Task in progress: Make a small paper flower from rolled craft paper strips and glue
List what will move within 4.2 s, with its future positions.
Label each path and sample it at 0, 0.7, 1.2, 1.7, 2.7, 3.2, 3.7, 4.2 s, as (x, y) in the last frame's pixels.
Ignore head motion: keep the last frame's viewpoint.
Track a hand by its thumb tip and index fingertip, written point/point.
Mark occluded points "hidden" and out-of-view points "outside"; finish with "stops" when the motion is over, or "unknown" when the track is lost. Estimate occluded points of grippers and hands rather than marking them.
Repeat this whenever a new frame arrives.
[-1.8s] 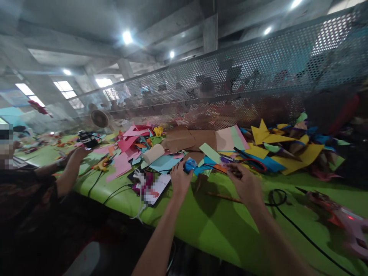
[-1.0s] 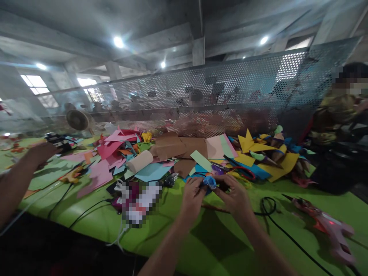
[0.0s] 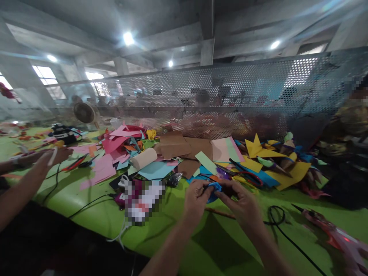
blue clay packet: (213, 189) (216, 191) (215, 193) (215, 192) (191, 178) stops
small blue clay strip: hidden hidden hidden hidden (230, 184) (220, 189) (215, 190) (209, 192)
left hand: (213, 185)/(214, 188) (213, 187)/(215, 193) (215, 189)/(217, 193) (212, 186)/(214, 191) (193, 180)/(193, 177) (202, 181)/(204, 177) (216, 194)/(214, 190) (211, 186)/(206, 192)
right hand: (217, 190)/(218, 186) (216, 191)/(218, 179) (220, 189)/(221, 188) (220, 190)/(219, 185) (228, 184)/(229, 178) (214, 191)/(218, 189) (213, 197)/(216, 189) (212, 193)/(218, 187)

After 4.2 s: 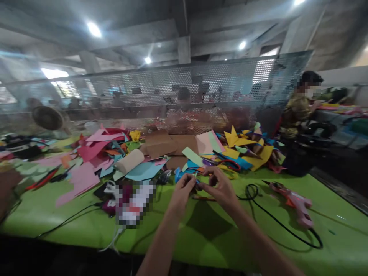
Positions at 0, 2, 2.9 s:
left hand: (198, 176)/(195, 182) (177, 190)/(185, 173) (151, 185)/(162, 167)
right hand: (200, 183)/(204, 176) (166, 201)/(169, 172) (151, 214)/(155, 182)

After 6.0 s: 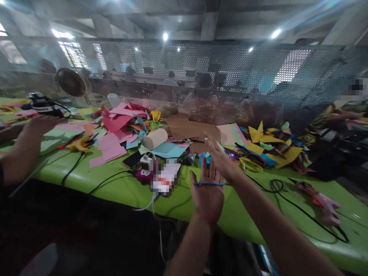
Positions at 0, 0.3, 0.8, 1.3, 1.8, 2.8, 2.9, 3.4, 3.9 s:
small blue clay strip: (209, 184) (204, 187) (196, 191) hidden hidden (225, 174) (233, 167) (241, 173) (233, 166)
left hand: (193, 168)/(209, 155) (191, 169)/(205, 154) (198, 166)/(207, 154) (206, 164)/(208, 153) (196, 168)/(212, 155) (208, 161)/(215, 157) (211, 161)/(213, 158) (220, 171)/(212, 168) unknown
right hand: (204, 142)/(202, 133) (192, 174)/(192, 156) (193, 173)/(190, 158) (186, 176)/(185, 159) (194, 171)/(193, 156) (225, 164)/(224, 164) (232, 161)/(229, 161) (235, 164)/(231, 164) (234, 167)/(230, 167)

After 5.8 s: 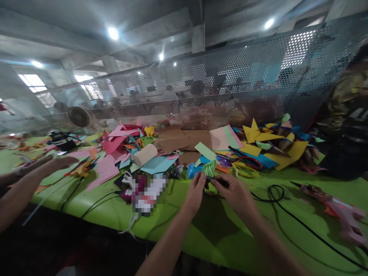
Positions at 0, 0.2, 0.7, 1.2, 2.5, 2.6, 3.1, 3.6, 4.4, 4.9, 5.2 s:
small blue clay strip: (210, 179) (211, 179) (211, 181) (210, 180) (221, 186) (221, 186) (209, 178) stops
left hand: (206, 173)/(206, 182) (206, 173)/(207, 182) (206, 174)/(208, 180) (207, 174)/(207, 180) (200, 169)/(206, 181) (199, 169)/(205, 182) (214, 180)/(206, 181) (212, 179)/(207, 175) (208, 174)/(205, 186) stops
right hand: (211, 179)/(211, 184) (211, 179)/(212, 186) (209, 182)/(210, 184) (211, 180)/(213, 184) (214, 179)/(213, 174) (214, 179)/(215, 179) (215, 180)/(216, 180) (216, 180)/(216, 181) (215, 180)/(213, 180) stops

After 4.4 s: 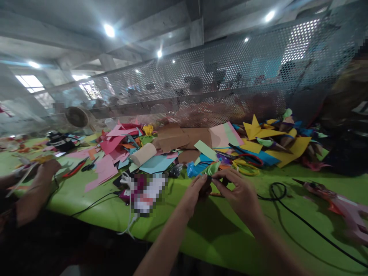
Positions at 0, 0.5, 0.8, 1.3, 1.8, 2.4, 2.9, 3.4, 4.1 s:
left hand: (207, 174)/(205, 185) (207, 173)/(205, 185) (206, 174)/(205, 184) (207, 174)/(204, 186) (203, 171)/(206, 185) (202, 171)/(205, 186) (207, 174)/(204, 173) (207, 175)/(203, 171) (204, 172)/(209, 178)
right hand: (215, 179)/(213, 179) (215, 179)/(213, 179) (215, 179)/(212, 179) (213, 180)/(214, 179) (213, 180)/(216, 180) (212, 180)/(215, 180) (213, 178)/(220, 182) stops

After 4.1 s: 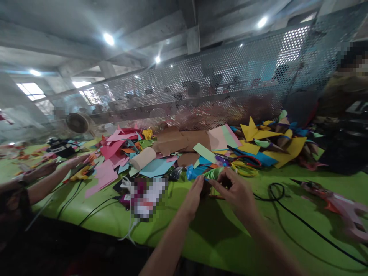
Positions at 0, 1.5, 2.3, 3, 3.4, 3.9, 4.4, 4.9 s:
brown paper cone with green swirl top: (210, 178) (209, 175) (209, 173) (209, 174) (210, 174) (208, 173) (208, 173) (205, 173)

